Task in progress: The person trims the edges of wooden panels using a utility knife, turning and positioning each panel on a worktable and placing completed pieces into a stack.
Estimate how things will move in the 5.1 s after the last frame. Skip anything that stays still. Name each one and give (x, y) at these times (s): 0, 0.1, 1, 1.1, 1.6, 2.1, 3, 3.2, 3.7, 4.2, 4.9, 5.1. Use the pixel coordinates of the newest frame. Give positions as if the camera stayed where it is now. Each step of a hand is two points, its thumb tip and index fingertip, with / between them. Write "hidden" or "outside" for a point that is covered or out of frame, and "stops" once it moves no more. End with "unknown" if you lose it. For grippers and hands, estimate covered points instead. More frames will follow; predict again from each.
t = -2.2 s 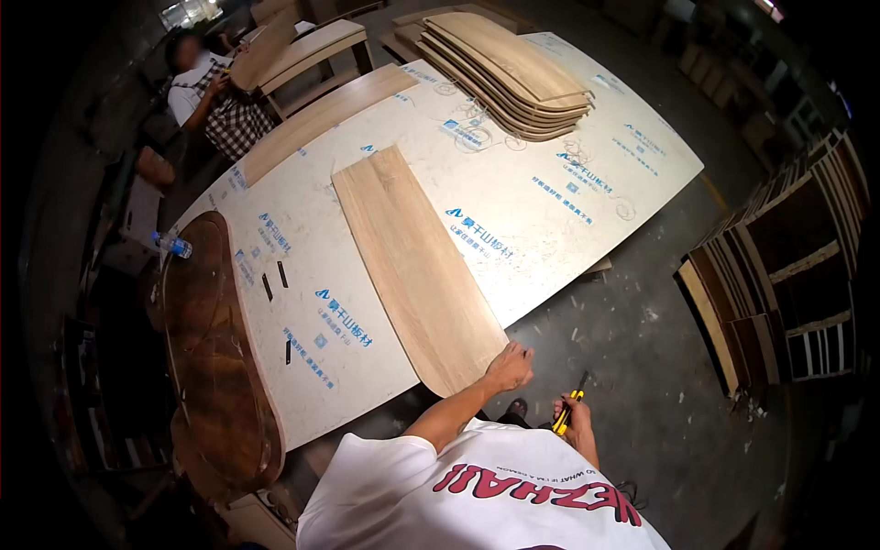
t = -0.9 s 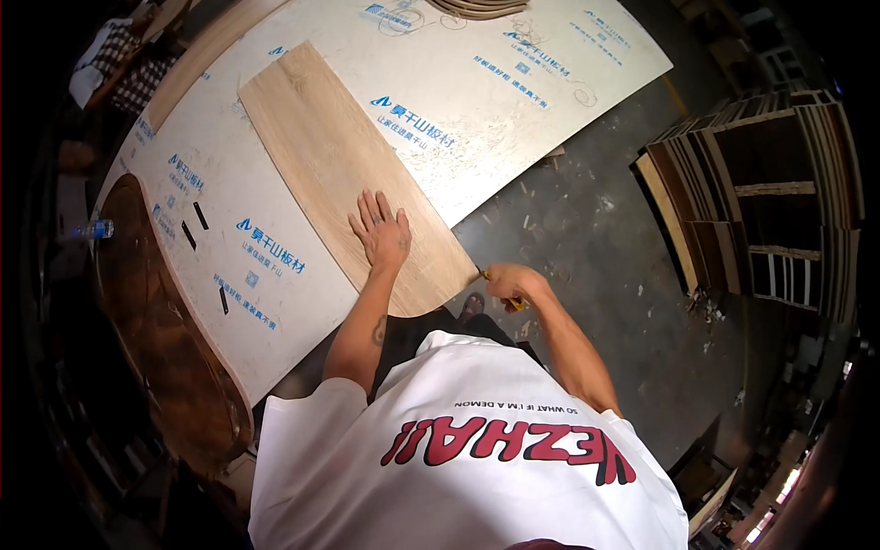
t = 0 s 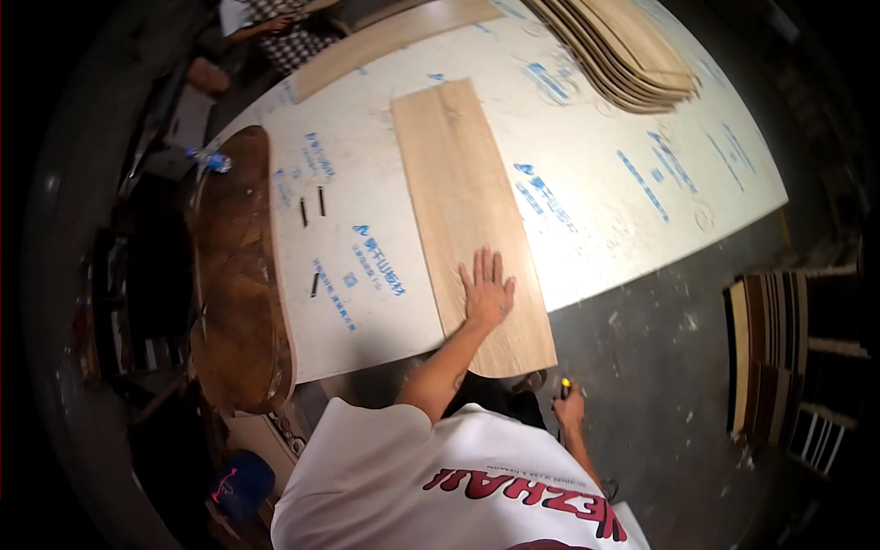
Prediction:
light wooden panel with one rounded corner: (467, 220) (463, 223) (478, 227) (482, 232) (440, 92) (545, 181) (481, 231) (465, 241) (474, 252) (492, 260) (495, 269) (490, 263)
yellow and black utility knife: (565, 389) (570, 391) (576, 385) (589, 385) (550, 361) (615, 371) (588, 426) (591, 391) (570, 382) (559, 439) (558, 445) (577, 413)
left hand: (511, 278)/(493, 253) (506, 279)/(488, 254) (418, 234)/(439, 231) (423, 208)/(444, 206) (361, 73)/(379, 68) (504, 167)/(512, 152) (462, 257)/(481, 248) (459, 279)/(478, 268) (440, 288)/(467, 271) (560, 376)/(583, 361) (572, 362)/(576, 341) (582, 345)/(593, 318)
right hand: (557, 397)/(565, 389) (560, 382)/(563, 378) (568, 367)/(580, 364) (576, 369)/(594, 362) (546, 342)/(545, 336) (631, 352)/(627, 347) (597, 412)/(595, 410) (597, 381)/(598, 374) (573, 376)/(575, 364) (572, 429)/(570, 426) (567, 437)/(565, 434) (574, 413)/(573, 407)

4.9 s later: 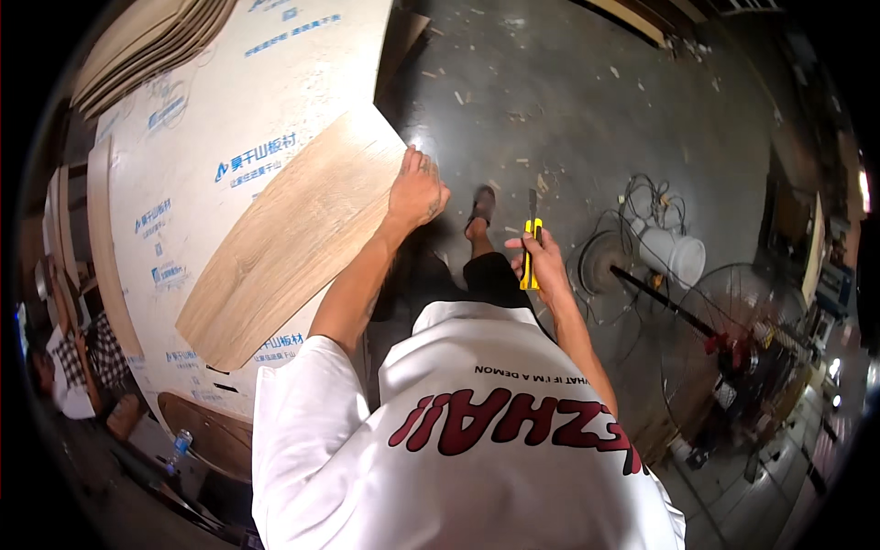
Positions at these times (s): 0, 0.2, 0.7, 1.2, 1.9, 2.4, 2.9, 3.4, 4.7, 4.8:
light wooden panel with one rounded corner: (303, 236) (292, 241) (291, 247) (288, 245) (294, 244) (286, 249) (275, 289) (266, 325) (323, 205) (323, 207)
yellow and black utility knife: (531, 247) (500, 213) (465, 203) (467, 208) (482, 201) (462, 195) (488, 234) (501, 324) (497, 298) (494, 301)
left hand: (445, 185)/(426, 168) (428, 168)/(404, 142) (332, 175)/(299, 172) (335, 173)/(300, 170) (337, 173)/(303, 171) (345, 326)/(337, 324) (261, 344)/(261, 335) (205, 270)/(175, 291) (312, 250)/(296, 236) (311, 252)/(296, 238)
right hand: (527, 234)/(524, 231) (495, 219)/(491, 213) (462, 203)/(469, 212) (461, 214)/(473, 227) (464, 192)/(465, 180) (444, 198)/(443, 190) (464, 226)/(463, 202) (476, 312)/(481, 299) (478, 294)/(485, 300) (474, 299)/(481, 304)

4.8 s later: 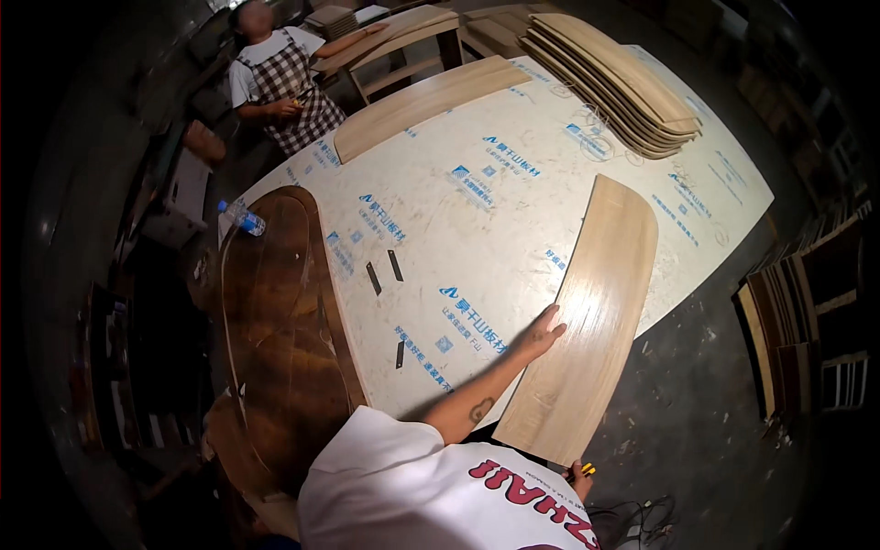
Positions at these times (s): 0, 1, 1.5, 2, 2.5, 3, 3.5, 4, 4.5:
light wooden panel with one rounded corner: (594, 313) (579, 310) (579, 326) (554, 345) (552, 355) (553, 360) (547, 356) (547, 359) (543, 366)
yellow and black utility knife: (586, 470) (584, 431) (578, 442) (545, 481) (536, 480) (541, 482) (540, 481) (545, 473) (556, 458)
left hand: (566, 323)/(556, 303) (519, 392)/(515, 364) (559, 354)/(551, 325) (552, 350)/(545, 319) (557, 342)/(551, 311) (559, 345)/(550, 316) (556, 342)/(548, 313) (555, 346)/(547, 314) (555, 351)/(547, 320)
right hand: (578, 458)/(574, 465) (569, 434)/(577, 417) (569, 433)/(576, 421) (554, 471)/(549, 465) (527, 490)/(541, 480) (532, 491)/(545, 483) (534, 492)/(546, 483) (538, 485)/(550, 475) (551, 469)/(561, 459)

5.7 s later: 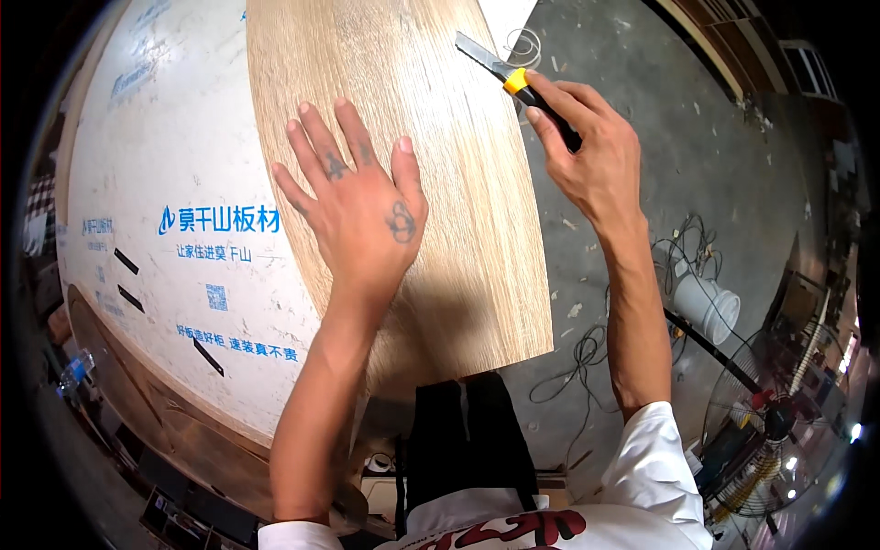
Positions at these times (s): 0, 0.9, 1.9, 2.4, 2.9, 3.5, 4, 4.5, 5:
light wooden panel with one rounded corner: (388, 117) (370, 61) (366, 28) (380, 42) (416, 51) (436, 32) (370, 61) (346, 68) (356, 59)
yellow and black utility knife: (518, 85) outside outside outside outside outside outside (661, 24) (649, 25)
left hand: (403, 146)/(339, 108) (398, 168)/(340, 116) (416, 198)/(351, 161) (447, 241)/(382, 216) (465, 284)/(409, 260) (475, 275)/(433, 259) (443, 211)/(397, 189) (539, 180)/(472, 137) (526, 194)/(507, 129)
right hand: (536, 113)/(534, 78) outside outside outside outside unknown

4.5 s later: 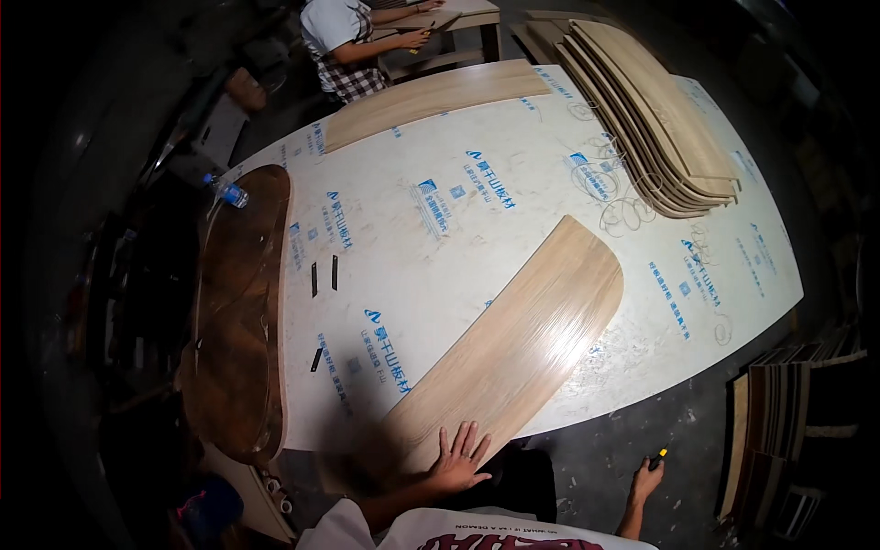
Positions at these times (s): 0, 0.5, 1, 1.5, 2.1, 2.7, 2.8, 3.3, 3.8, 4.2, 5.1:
light wooden panel with one rounded corner: (495, 355) (501, 358) (512, 377) (532, 409) (552, 399) (565, 389) (569, 391) (549, 407) (544, 404) (564, 400) (528, 409)
yellow and black utility knife: (659, 458) (646, 455) (538, 433) (564, 461) (609, 462) (683, 408) (681, 410) (585, 469) (640, 458) (678, 446) (388, 505)
left hand: (490, 471)/(490, 435) (481, 469)/(503, 446) (467, 489)/(493, 478) (461, 485)/(492, 481) (488, 391)/(498, 364) (484, 385)/(493, 358) (485, 386)/(495, 359) (497, 387)/(506, 358) (497, 383)/(503, 353) (491, 386)/(501, 360) (503, 384)/(510, 354)
right hand: (649, 457)/(661, 459) (630, 456)/(634, 455) (524, 431)/(525, 436) (548, 451)/(555, 450) (630, 458)/(624, 445) (685, 403)/(694, 394) (684, 404)/(692, 394) (586, 456)/(594, 441) (406, 497)/(404, 483) (682, 413)/(692, 399) (364, 493)/(364, 479)

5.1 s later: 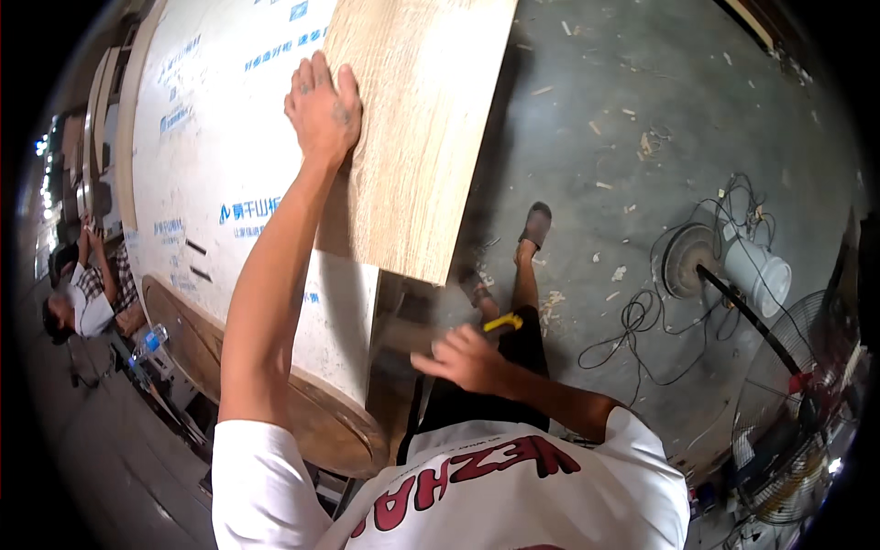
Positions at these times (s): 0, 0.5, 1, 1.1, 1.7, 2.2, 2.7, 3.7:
light wooden panel with one rounded corner: (419, 55) (433, 14) (428, 18) (431, 16) (419, 41) (415, 23) (395, 44) (440, 4)
yellow and black utility knife: (487, 331) outside outside (559, 23) (570, 46) (579, 65) (553, 118) outside
left hand: (349, 72)/(319, 56) (345, 90)/(318, 68) (348, 90)/(319, 70) (350, 88)/(321, 68) (487, 193)/(472, 135) (408, 256)/(424, 200) (304, 245)/(293, 209) outside
right hand: (449, 353)/(424, 340) outside outside (533, 23)/outside (553, 305)/(551, 285) outside/(552, 2) (511, 54)/(526, 59) outside

